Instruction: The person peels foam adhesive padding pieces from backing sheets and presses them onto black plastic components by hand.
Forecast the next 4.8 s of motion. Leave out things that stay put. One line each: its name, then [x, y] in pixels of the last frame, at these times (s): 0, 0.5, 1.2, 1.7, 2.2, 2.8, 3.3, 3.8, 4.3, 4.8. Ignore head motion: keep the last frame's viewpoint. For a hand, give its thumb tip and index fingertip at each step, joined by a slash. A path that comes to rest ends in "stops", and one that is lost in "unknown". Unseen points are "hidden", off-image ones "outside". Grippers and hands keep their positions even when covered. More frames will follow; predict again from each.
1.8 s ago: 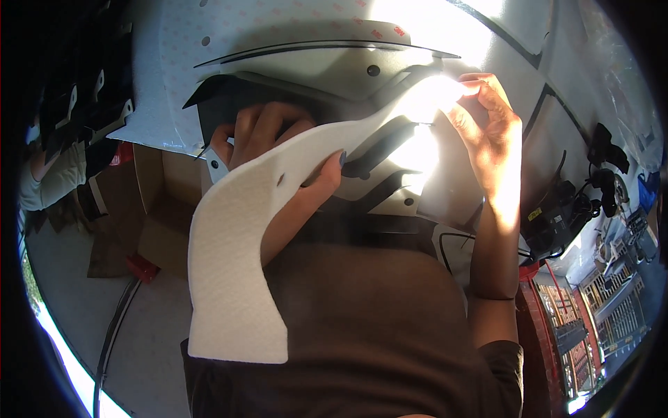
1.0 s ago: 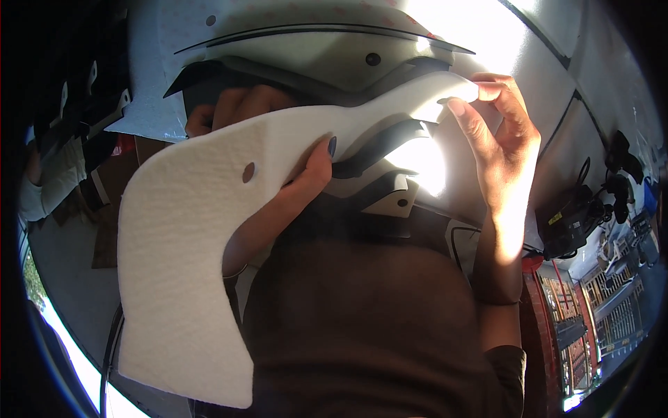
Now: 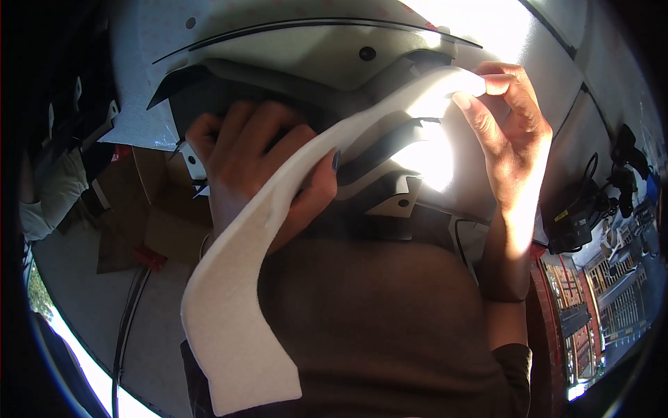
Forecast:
white curved foam pad: [292, 178] [285, 171] [287, 169] [283, 162] [281, 161] [279, 163] [279, 155] [292, 139] [292, 130] [300, 126]
left hand: [303, 171]/[302, 146] [302, 166]/[302, 138] [305, 167]/[304, 138] [298, 152]/[299, 125] [297, 173]/[295, 153] [281, 191]/[281, 179] [288, 174]/[285, 153] [305, 153]/[297, 121] [312, 154]/[300, 129] [310, 151]/[305, 128]
right hand: [453, 105]/[461, 87] [452, 105]/[457, 88] [450, 102]/[460, 90] [445, 103]/[457, 94] [442, 104]/[459, 96] [438, 105]/[454, 95] [429, 107]/[446, 77] [436, 84]/[469, 73] [430, 65]/[460, 58] [401, 136]/[376, 105]

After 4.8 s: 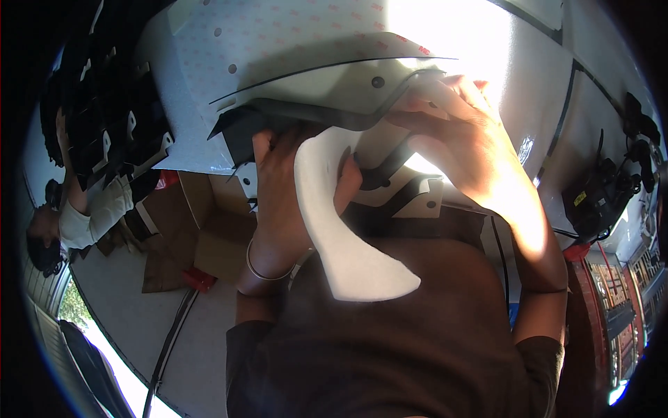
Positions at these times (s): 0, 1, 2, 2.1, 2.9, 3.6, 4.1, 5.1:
white curved foam pad: [336, 146] [321, 143] [270, 137] [270, 137] [267, 126] [267, 129] [265, 129] [318, 160]
left hand: [347, 165]/[340, 147] [332, 164]/[304, 142] [228, 177]/[212, 167] [227, 175]/[212, 166] [222, 140]/[219, 130] [223, 149]/[220, 142] [217, 169]/[216, 162] [177, 308]/[120, 256]
right hand: [419, 146]/[395, 123] [413, 133]/[399, 116] [273, 116]/[267, 96] [269, 115]/[264, 92] [271, 102]/[265, 94] [269, 106]/[258, 103] [263, 112]/[256, 103] [334, 148]/[321, 141]

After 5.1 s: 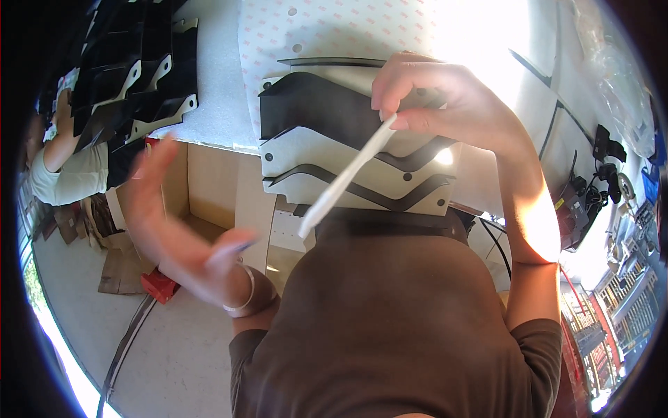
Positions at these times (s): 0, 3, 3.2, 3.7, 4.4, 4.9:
white curved foam pad: [381, 136] [338, 122] [339, 117] [336, 121] [333, 118] [328, 114]
left hand: [230, 237]/[135, 171] [279, 197]/[241, 144] [249, 143]/[235, 124] [239, 145]/[234, 140] [246, 129]/[241, 141] [256, 132]/[255, 132]
right hand: [396, 129]/[391, 119] [402, 165]/[401, 156] [400, 164]/[399, 155] [396, 169]/[395, 157] [390, 166]/[388, 154] [392, 142]/[382, 129]

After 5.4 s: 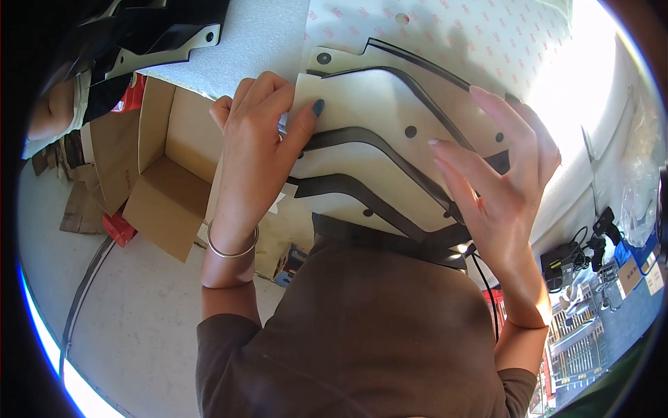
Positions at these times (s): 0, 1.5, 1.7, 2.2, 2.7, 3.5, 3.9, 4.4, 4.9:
white curved foam pad: [414, 125] [376, 104] [364, 104] [354, 109] [351, 110] [343, 107] [346, 107] [407, 115] [424, 129]
left hand: [310, 107]/[303, 106] [329, 111]/[305, 117] [328, 111]/[303, 118] [332, 112]/[307, 116] [331, 112]/[305, 117] [295, 123]/[285, 126] [297, 122]/[285, 127] [346, 197]/[342, 109] [408, 232]/[407, 155]
right hand: [450, 163]/[448, 151] [402, 110]/[393, 102] [392, 106]/[383, 101] [385, 104]/[367, 96] [379, 102]/[363, 92] [380, 106]/[355, 89] [381, 106]/[357, 93] [489, 212]/[484, 169] [457, 213]/[446, 181]

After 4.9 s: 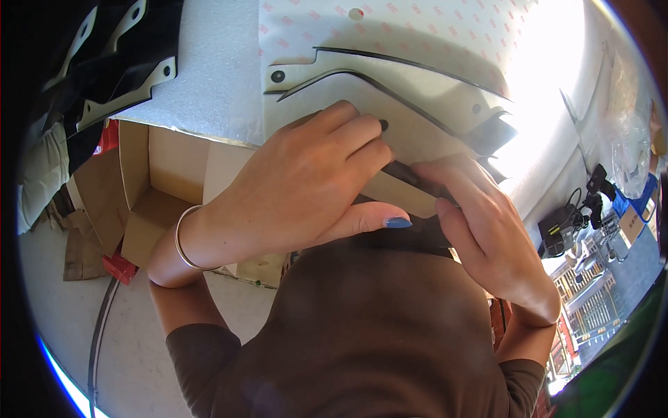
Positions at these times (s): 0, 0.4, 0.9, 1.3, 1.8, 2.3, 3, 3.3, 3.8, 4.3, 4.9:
white curved foam pad: [397, 125] [387, 126] [376, 117] [393, 124] [389, 120] [365, 123] hidden hidden hidden hidden hidden
stack of black plastic components: [395, 162] [395, 162] [395, 162] [395, 162] [378, 151] [358, 150] hidden hidden hidden hidden hidden
stack of black plastic components: [120, 50] [120, 50] [120, 50] [120, 50] [120, 50] [120, 50] [120, 50] [120, 50] [96, 34] [401, 97] [428, 116]
left hand: [397, 233]/[384, 154] [362, 178]/[341, 124] [345, 164]/[352, 109] [365, 166]/[380, 93] [305, 146]/[297, 135] [260, 147]/[256, 136] [235, 166]/[224, 133] [145, 211]/[116, 195] unknown
right hand: [444, 203]/[428, 173] [432, 189]/[441, 171] [381, 191]/[389, 127] [403, 205]/[433, 138] [457, 177]/[466, 176] [385, 160]/[389, 141] unknown

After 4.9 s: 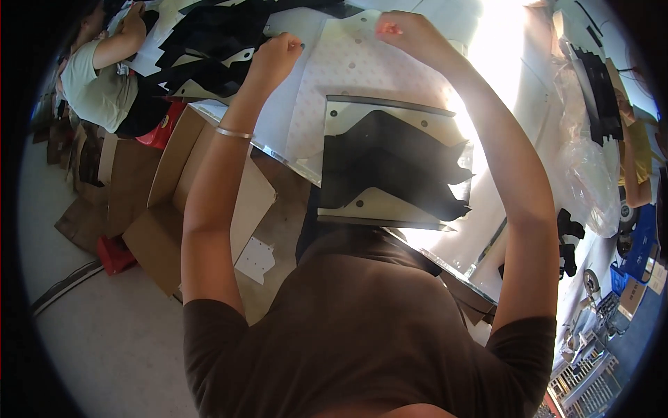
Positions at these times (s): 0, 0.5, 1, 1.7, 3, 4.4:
stack of black plastic components: [388, 165] [388, 165] [388, 165] [388, 165] [390, 181] [400, 162]
white curved foam pad: [360, 21] hidden hidden [584, 21] [284, 131] [387, 95]
left hand: [299, 44]/[298, 45] [309, 51]/[303, 45] [328, 60]/[338, 47] [463, 35]/[458, 10] [315, 160]/[295, 77] [380, 111]/[375, 43]
right hand: [379, 33]/[380, 30] [321, 48]/[330, 40] [349, 17]/[354, 19] unknown

